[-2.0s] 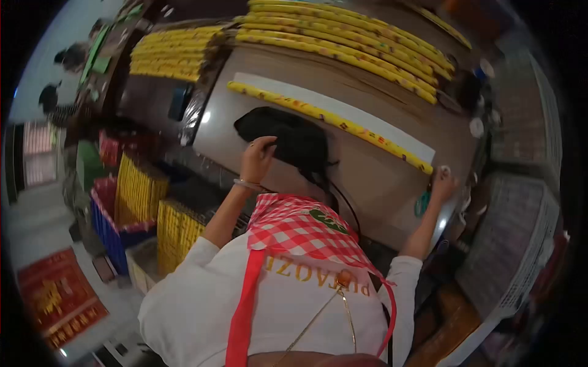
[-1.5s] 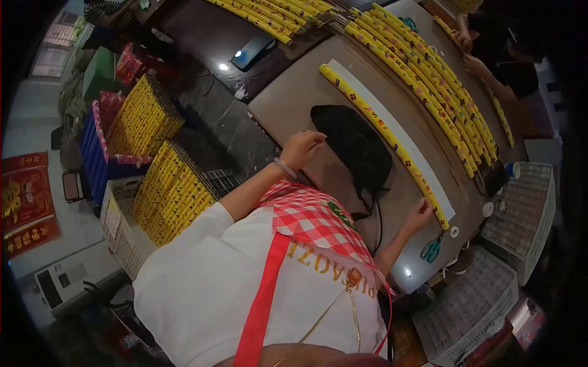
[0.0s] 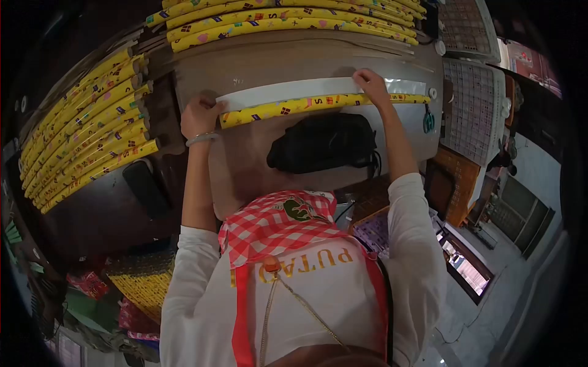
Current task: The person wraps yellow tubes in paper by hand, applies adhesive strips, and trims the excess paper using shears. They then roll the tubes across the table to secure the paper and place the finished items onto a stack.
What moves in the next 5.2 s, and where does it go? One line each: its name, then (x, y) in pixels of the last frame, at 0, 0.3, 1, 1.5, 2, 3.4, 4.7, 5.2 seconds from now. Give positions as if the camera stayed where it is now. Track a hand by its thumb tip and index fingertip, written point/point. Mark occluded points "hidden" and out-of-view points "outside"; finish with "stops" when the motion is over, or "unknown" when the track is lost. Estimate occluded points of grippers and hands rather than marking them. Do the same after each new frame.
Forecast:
yellow tube with patterned wrapping paper: (323, 100) (313, 106) (313, 96) (320, 85) (327, 82) (330, 89) stops
left hand: (222, 105)/(210, 104) (224, 104)/(210, 105) (220, 105)/(206, 104) (213, 106)/(205, 102) (214, 106)/(203, 97) (209, 113)/(201, 106) stops
right hand: (355, 76)/(355, 77) (400, 83)/(400, 86) (410, 78)/(410, 79) (356, 107)/(355, 94) (358, 108)/(355, 96) (211, 110)/(215, 105) stops

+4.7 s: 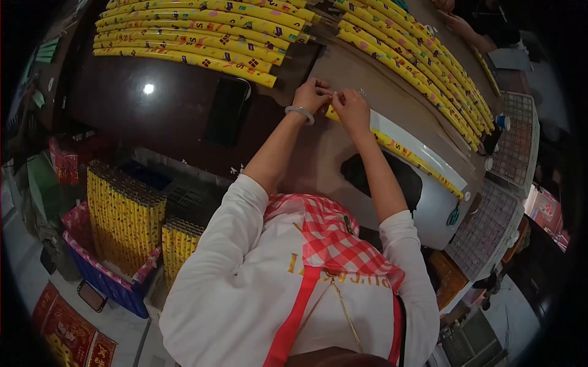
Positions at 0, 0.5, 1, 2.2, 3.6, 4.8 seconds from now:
white tape backing strip: hidden hidden (330, 93) (435, 161) (440, 171) hidden
left hand: (332, 98)/(325, 89) (331, 97)/(324, 87) (332, 98)/(325, 88) (330, 97)/(325, 89) (347, 73)/(346, 64) (301, 192)/(306, 188)
right hand: (336, 96)/(341, 97) (336, 96)/(341, 96) (336, 95)/(342, 95) (471, 193)/(470, 196) (401, 150)/(402, 149) (400, 247)/(391, 263)

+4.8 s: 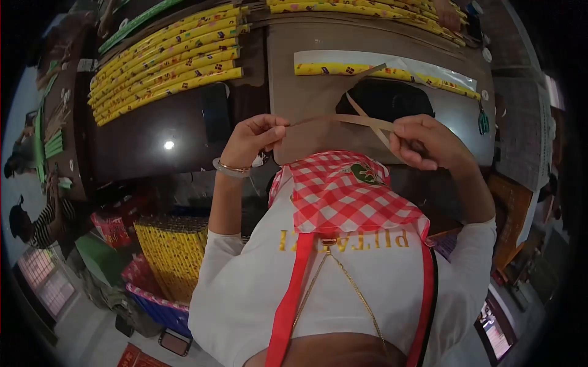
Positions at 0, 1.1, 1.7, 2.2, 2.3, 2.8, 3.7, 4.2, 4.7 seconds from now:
long brown cardboard strip: (360, 119) (392, 76) (397, 73) (382, 60) (381, 60) (381, 59) (384, 55) stops
left hand: (278, 128)/(285, 126) (293, 57)/(286, 55) (297, 62)/(290, 62) (291, 58)/(283, 58) (291, 58)/(282, 57) (291, 59)/(282, 58) (292, 58)/(286, 58) (293, 58)/(285, 57) (289, 59)/(296, 55)
right hand: (397, 130)/(399, 154) (410, 80)/(415, 90) (439, 89)/(440, 98) (422, 71)/(424, 76) (421, 70)/(423, 75) (419, 67)/(421, 72) (418, 61)/(412, 59) (421, 64)/(418, 60) (420, 63)/(412, 60)

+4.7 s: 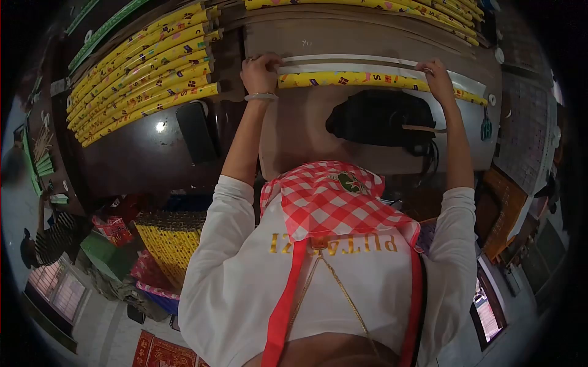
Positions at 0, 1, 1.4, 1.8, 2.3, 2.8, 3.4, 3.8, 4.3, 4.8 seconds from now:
long brown cardboard strip: (386, 62) (386, 64) (384, 62) (384, 62) (384, 62) (385, 62) (362, 60) (385, 61) (382, 61) (390, 63)
left hand: (272, 67)/(279, 62) (273, 69)/(285, 63) (272, 69)/(285, 63) (272, 68)/(285, 63) (271, 69)/(284, 63) (273, 70)/(287, 63) (272, 69)/(286, 63) (274, 66)/(280, 61) (269, 67)/(253, 58) (277, 140)/(276, 133)
right hand: (427, 70)/(417, 66) (402, 68)/(410, 71) (393, 64)/(411, 69) (392, 64)/(411, 70) (391, 63)/(410, 69) (392, 63)/(407, 69) (361, 63)/(375, 63) (389, 61)/(393, 60) (325, 61)/(332, 61) (327, 61)/(330, 61)

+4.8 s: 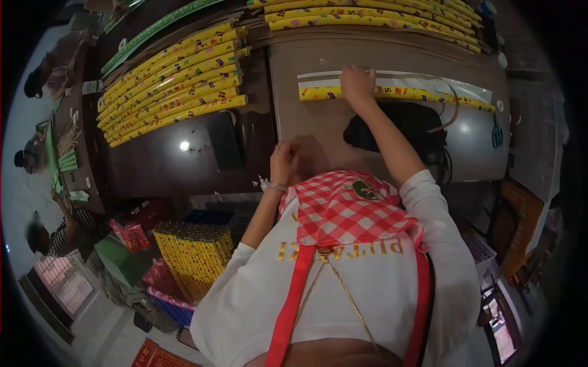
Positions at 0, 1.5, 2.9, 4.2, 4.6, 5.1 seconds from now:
long brown cardboard strip: (399, 76) (412, 78) (406, 78) (412, 79) (416, 79) (416, 79)
left hand: (298, 149)/(297, 142) (373, 76)/(365, 74) (378, 74)/(373, 73) stops
right hand: (343, 77)/(346, 78) (441, 95)/(441, 91) (434, 83)/(433, 76) (464, 89)/(464, 90) (462, 87)/(462, 88) (460, 87)/(460, 88)

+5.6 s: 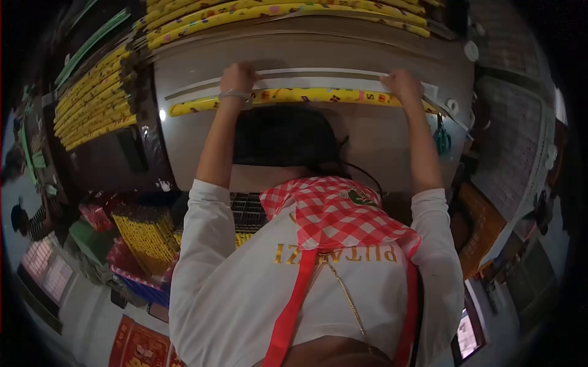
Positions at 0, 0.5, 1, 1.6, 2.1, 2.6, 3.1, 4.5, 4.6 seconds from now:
long brown cardboard strip: (305, 73) (296, 73) (311, 73) (323, 73) (311, 75) (315, 76) (328, 74) (339, 75) (344, 77)
white tape backing strip: (452, 118) (452, 118) (452, 118) (452, 118) (452, 118) (452, 118) (456, 116) (429, 85) (441, 90)
left hand: (257, 76)/(252, 73) (256, 74)/(249, 73) (257, 75)/(249, 71) (254, 76)/(240, 62) (259, 75)/(237, 62) (349, 73)/(345, 72) (365, 75)/(364, 68) (381, 90)/(393, 84) (382, 90)/(394, 84)
right hand: (382, 80)/(391, 82) (326, 80)/(325, 66) (335, 96)/(339, 77) (364, 93)/(376, 83) (361, 93)/(373, 83) (380, 93)/(385, 87) (418, 92)/(423, 89) (444, 89)/(445, 91) (459, 97)/(459, 97)

